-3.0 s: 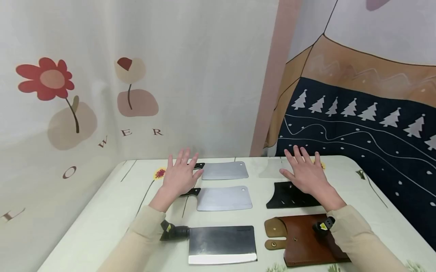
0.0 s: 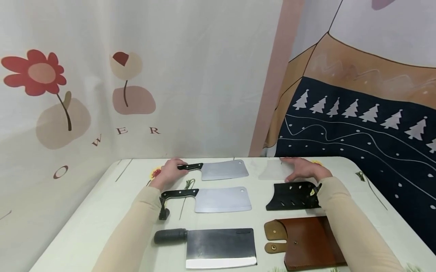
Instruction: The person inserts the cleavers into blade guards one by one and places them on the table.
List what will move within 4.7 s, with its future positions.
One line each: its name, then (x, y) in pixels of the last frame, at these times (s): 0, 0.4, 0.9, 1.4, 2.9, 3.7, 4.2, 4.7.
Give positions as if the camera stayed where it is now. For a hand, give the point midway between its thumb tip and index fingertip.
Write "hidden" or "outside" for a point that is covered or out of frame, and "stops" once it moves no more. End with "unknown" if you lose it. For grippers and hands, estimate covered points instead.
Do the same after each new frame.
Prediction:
steel cleaver with riveted black handle: (215, 169) (214, 169) (214, 170) (214, 169) (223, 164) (222, 165) (223, 171) (224, 173)

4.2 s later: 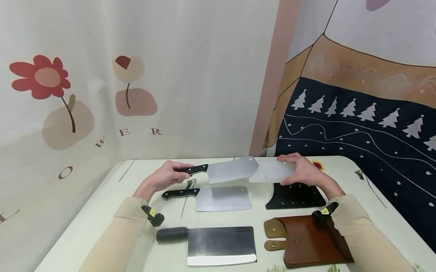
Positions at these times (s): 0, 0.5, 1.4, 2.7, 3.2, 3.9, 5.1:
steel cleaver with riveted black handle: (223, 171) (224, 173) (224, 179) (234, 172) (242, 170) (243, 170) (247, 166)
translucent white blade guard: (274, 171) (275, 172) (272, 180) (267, 172) (259, 171) (260, 171) (257, 167)
left hand: (185, 172) (185, 173) (186, 174) (197, 169) (206, 168) (208, 168) (205, 164)
right hand: (274, 170) (274, 171) (270, 177) (265, 172) (258, 170) (259, 169) (255, 167)

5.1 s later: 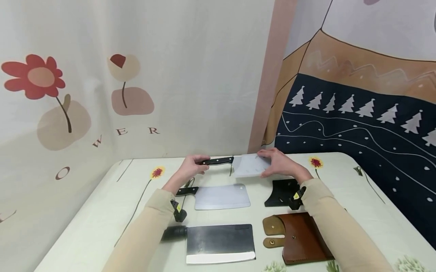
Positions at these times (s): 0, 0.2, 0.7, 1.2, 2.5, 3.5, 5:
left hand: (204, 163) (203, 162) (200, 163) (199, 164) (174, 178) (177, 192) (176, 194)
right hand: (254, 165) (252, 165) (249, 166) (248, 167) (282, 179) (288, 193) (288, 191)

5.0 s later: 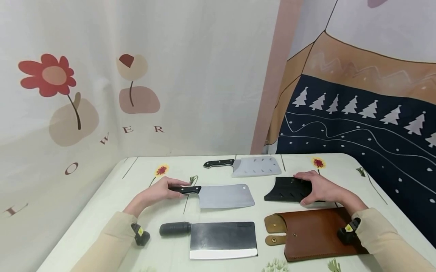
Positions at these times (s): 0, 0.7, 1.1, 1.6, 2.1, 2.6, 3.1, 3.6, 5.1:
steel cleaver with riveted black handle: (214, 195) (216, 186) (218, 176) (218, 175) (218, 175) (218, 175) (219, 175) (219, 173) (220, 182)
black slotted blade guard: (294, 189) (291, 184) (286, 182) (278, 183) (278, 184) (278, 184) (278, 184) (278, 183) (282, 180)
left hand: (180, 191) (181, 185) (182, 178) (182, 178) (182, 179) (182, 179) (182, 179) (183, 178) (183, 184)
right hand: (291, 190) (289, 184) (283, 182) (276, 184) stops

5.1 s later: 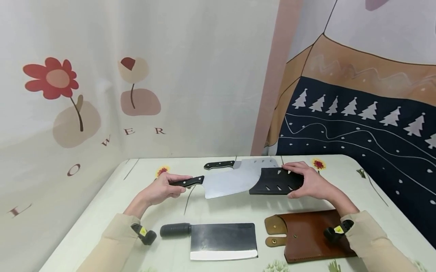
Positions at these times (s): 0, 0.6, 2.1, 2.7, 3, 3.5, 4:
steel cleaver with riveted black handle: (220, 183) (221, 190) (221, 196) (227, 191) (227, 191) (229, 192) (231, 192)
black slotted blade guard: (281, 181) (282, 189) (278, 195) (276, 189) stops
left hand: (183, 185) (184, 189) (185, 191) (190, 188) (191, 189) (192, 190) (196, 188)
right hand: (279, 182) (281, 187) (276, 192) (275, 188) stops

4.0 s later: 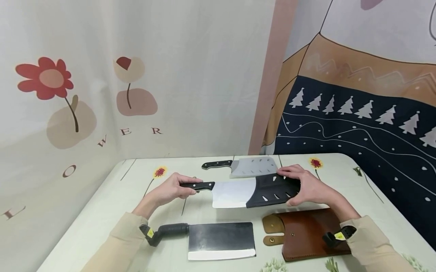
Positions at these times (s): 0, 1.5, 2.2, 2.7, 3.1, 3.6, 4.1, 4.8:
steel cleaver with riveted black handle: (229, 192) (240, 191) (246, 190) (245, 192) (245, 192) (248, 190) (252, 190) (253, 192)
black slotted blade guard: (276, 189) (271, 191) (270, 189) (269, 192) (269, 192) (271, 190) (267, 190) (267, 194)
left hand: (194, 188) (204, 189) (210, 189) (208, 191) (209, 191) (212, 189) (217, 189) (211, 190)
right hand: (275, 187) (269, 189) (268, 188) (268, 190) (268, 191) (269, 189) (265, 189) (265, 193)

